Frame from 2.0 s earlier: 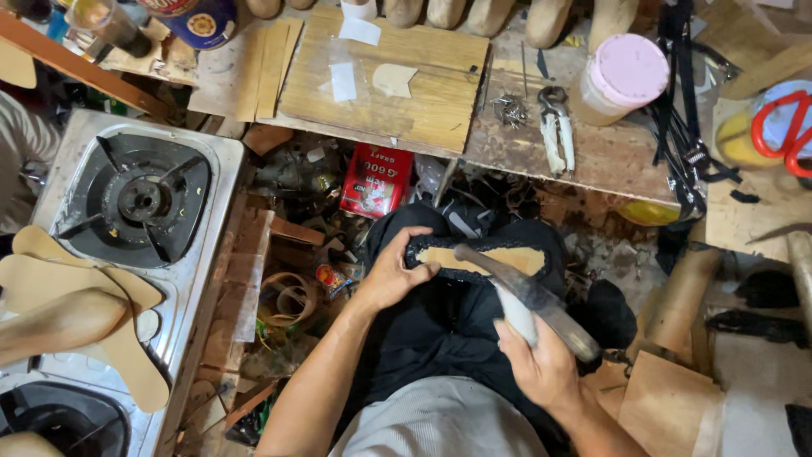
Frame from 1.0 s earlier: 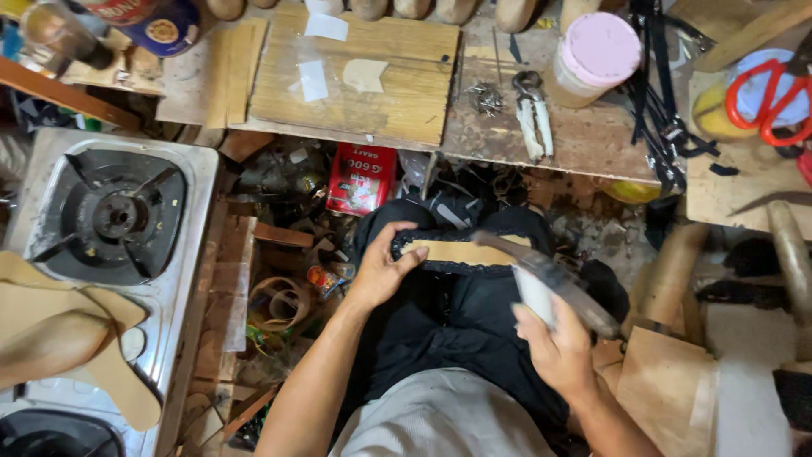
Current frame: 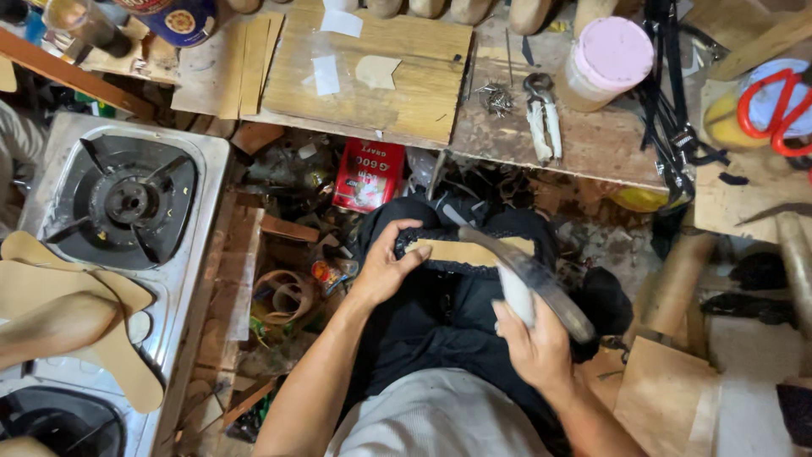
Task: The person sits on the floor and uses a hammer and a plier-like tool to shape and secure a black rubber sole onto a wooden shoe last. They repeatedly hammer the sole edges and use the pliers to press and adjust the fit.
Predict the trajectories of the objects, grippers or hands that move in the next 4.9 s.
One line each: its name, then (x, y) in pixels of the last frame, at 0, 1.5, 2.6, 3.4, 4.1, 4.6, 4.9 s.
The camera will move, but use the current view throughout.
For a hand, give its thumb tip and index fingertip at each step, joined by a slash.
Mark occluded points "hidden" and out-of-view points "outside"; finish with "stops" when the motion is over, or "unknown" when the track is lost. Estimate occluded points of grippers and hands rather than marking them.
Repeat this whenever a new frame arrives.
hammer with white-wrapped handle: (518, 294) (624, 180) stops
black woven shoe on wooden last: (467, 253) (507, 264) outside outside outside stops
left hand: (427, 246)/(423, 223) (473, 303)/(477, 254) outside outside (395, 165)/(367, 119) (328, 322)/(308, 307) (343, 347)/(328, 333)
right hand: (500, 304)/(502, 289) (540, 232)/(546, 223) (480, 235)/(484, 217) (484, 237)/(487, 228) (483, 241)/(486, 229) (482, 247)/(485, 234) (482, 250)/(486, 238)

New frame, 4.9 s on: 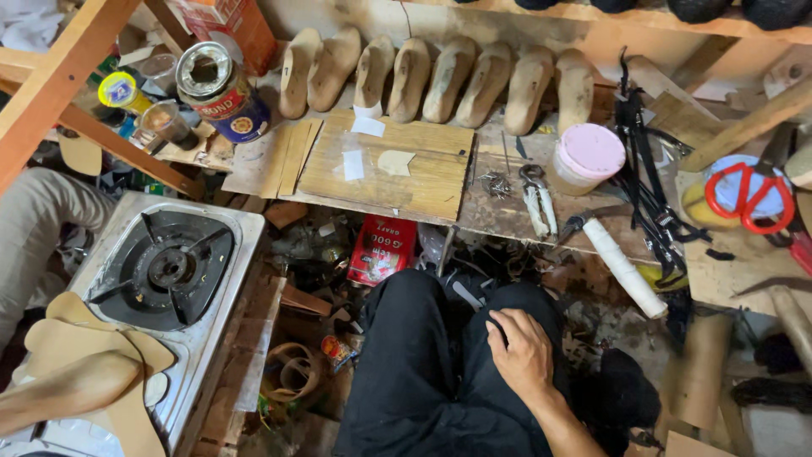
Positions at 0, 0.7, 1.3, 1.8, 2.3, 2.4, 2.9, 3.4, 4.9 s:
black woven shoe on wooden last: hidden hidden outside outside outside outside outside outside (450, 403)
left hand: (350, 428)/(335, 412) (361, 432)/(346, 415) (431, 361)/(426, 318) (429, 367)/(425, 327) (430, 358)/(425, 322) (429, 359)/(425, 324) (434, 360)/(429, 328) (427, 365)/(423, 332) (449, 357)/(450, 348)
right hand: (490, 325)/(493, 312) (492, 337)/(496, 324) (492, 330)/(496, 319) (497, 337)/(501, 326) (496, 329)/(500, 320) (503, 334)/(505, 324) outside outside (521, 317)/(525, 302)

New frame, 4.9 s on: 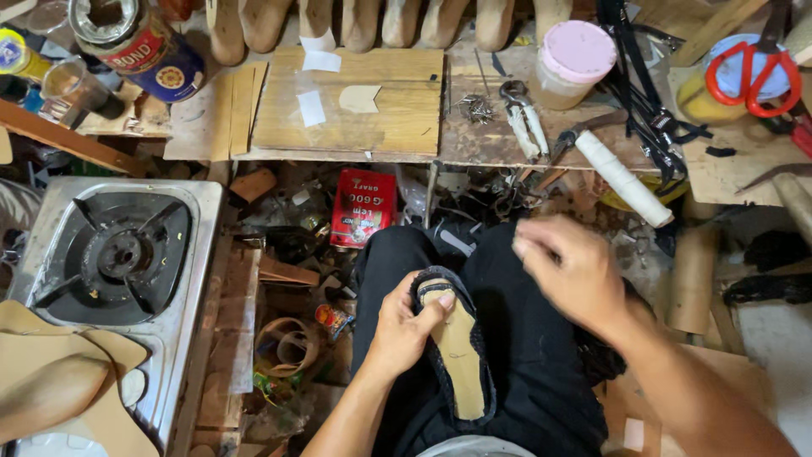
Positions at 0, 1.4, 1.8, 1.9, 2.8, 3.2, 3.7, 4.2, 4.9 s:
black woven shoe on wooden last: (457, 345) (505, 381) (513, 396) (504, 386) (493, 381) (486, 384) (477, 369) (487, 339) (495, 356)
white-handled pincer pliers: (523, 116) (547, 360) (571, 360) (559, 352) (531, 358) (526, 356) (658, 446) (527, 310) (536, 311)
left hand: (449, 299)/(449, 290) (508, 341)/(516, 307) (524, 360)/(534, 323) (511, 351)/(512, 309) (498, 313)/(502, 312) (474, 329)/(479, 301) (466, 337)/(460, 294) (493, 306)/(479, 258) (509, 297)/(521, 266)
right hand: (521, 243)/(524, 227) (576, 385)/(543, 377) (568, 381)/(574, 390) (546, 369)/(554, 384) (529, 377)/(539, 377) (519, 376)/(521, 387) (635, 446)/(604, 397) (520, 326)/(516, 329) (563, 350)/(542, 294)

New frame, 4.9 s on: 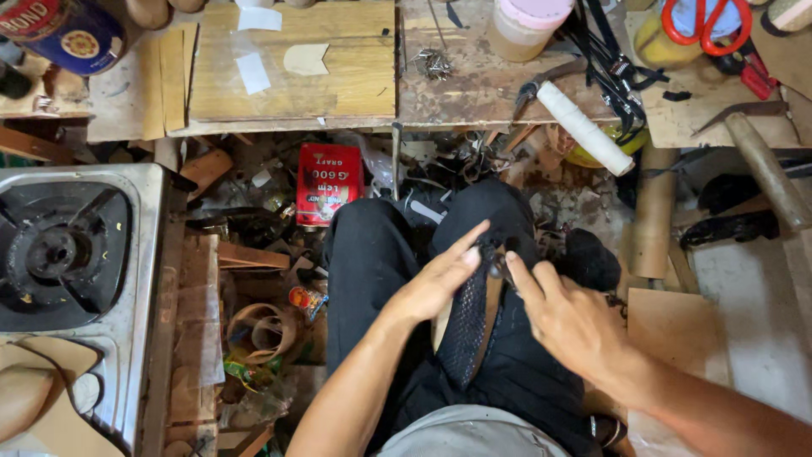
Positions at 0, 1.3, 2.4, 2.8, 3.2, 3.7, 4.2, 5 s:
black woven shoe on wooden last: (469, 315) (479, 323) (485, 328) (479, 330) (481, 329) (485, 335) (491, 336) (484, 340)
white-handled pincer pliers: (507, 268) (518, 278) (530, 291) (511, 293) (509, 303) (525, 304) (529, 308) (507, 314)
left hand: (480, 255)/(490, 224) (490, 262)/(491, 231) (495, 275)/(493, 236) (488, 272)/(489, 239) (480, 287)/(481, 246) (487, 293)/(485, 249) (491, 300)/(489, 251) (489, 282)/(494, 260)
right hand: (535, 303)/(512, 250) (532, 306)/(523, 255) (533, 311)/(528, 267) (518, 317)/(520, 271) (514, 324)/(518, 272) (524, 326)/(525, 273) (531, 332)/(523, 280) (522, 348)/(517, 297)

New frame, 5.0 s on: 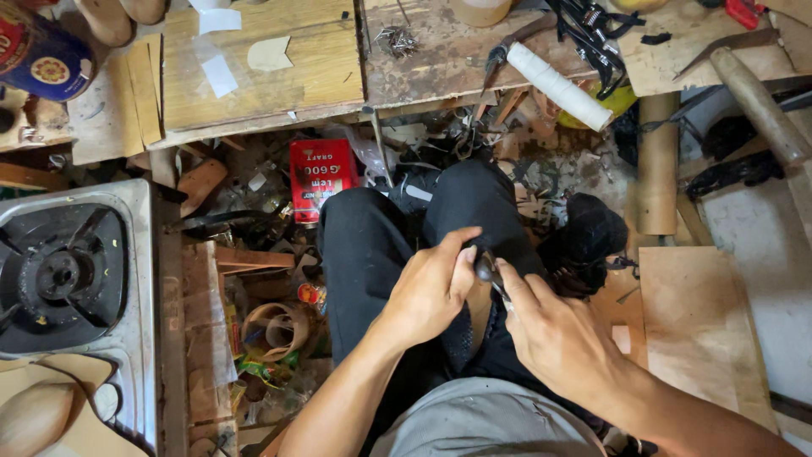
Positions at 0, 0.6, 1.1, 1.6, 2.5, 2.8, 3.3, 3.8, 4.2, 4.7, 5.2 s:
black woven shoe on wooden last: (475, 311) (466, 296) (464, 299) (465, 303) (478, 312) (459, 304) (391, 255) (390, 255) (405, 269) (401, 259) (401, 254)
white-handled pincer pliers: (497, 283) (527, 292) (486, 269) (515, 292) (536, 290) (506, 285) (419, 241) (409, 267) (464, 268) (431, 256) (427, 260)
left hand: (473, 253)/(478, 230) (431, 232)/(468, 229) (424, 230)/(460, 226) (424, 250)/(453, 235) (457, 284)/(480, 260) (426, 282)/(457, 248) (355, 255)/(369, 215) (371, 251)/(384, 224) (409, 281)/(396, 233) (412, 270)/(397, 224) (394, 272)/(393, 218)
right hand: (516, 315)/(505, 265) (514, 307)/(517, 281) (488, 287)/(500, 286) (519, 308)/(513, 311) (546, 316)/(517, 276) (510, 300)/(499, 264) (445, 256)/(412, 222) (430, 281)/(408, 240) (481, 294)/(464, 278) (479, 270)/(422, 236) (446, 273)/(425, 235)

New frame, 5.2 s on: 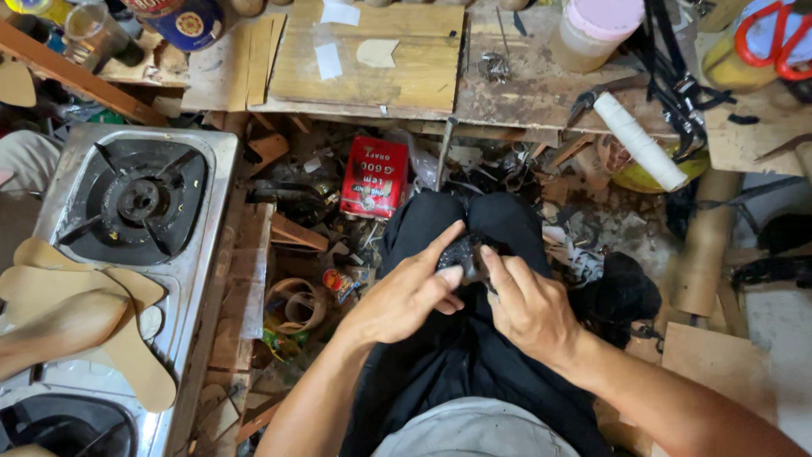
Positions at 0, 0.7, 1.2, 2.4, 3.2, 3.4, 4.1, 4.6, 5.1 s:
black woven shoe on wooden last: (462, 260) (471, 279) (467, 275) (469, 282) (464, 282) (463, 277) (464, 286) (464, 284) (464, 275)
white-handled pincer pliers: (482, 273) (523, 303) (489, 289) (479, 319) (501, 313) (499, 314) (500, 335) (513, 330) (493, 322)
left hand: (455, 274)/(460, 226) (478, 304)/(474, 258) (458, 281)/(465, 241) (453, 293)/(457, 258) (460, 305)/(457, 254) (458, 302)/(461, 254) (451, 323)/(454, 279) (461, 334)/(465, 280) (454, 307)/(456, 261)
right hand: (495, 290)/(488, 249) (542, 330)/(510, 298) (497, 302)/(483, 260) (483, 335)/(478, 294) (497, 331)/(481, 302) (492, 331)/(483, 310) (500, 353)/(486, 351) (516, 349)/(503, 335) (489, 339)/(481, 312)

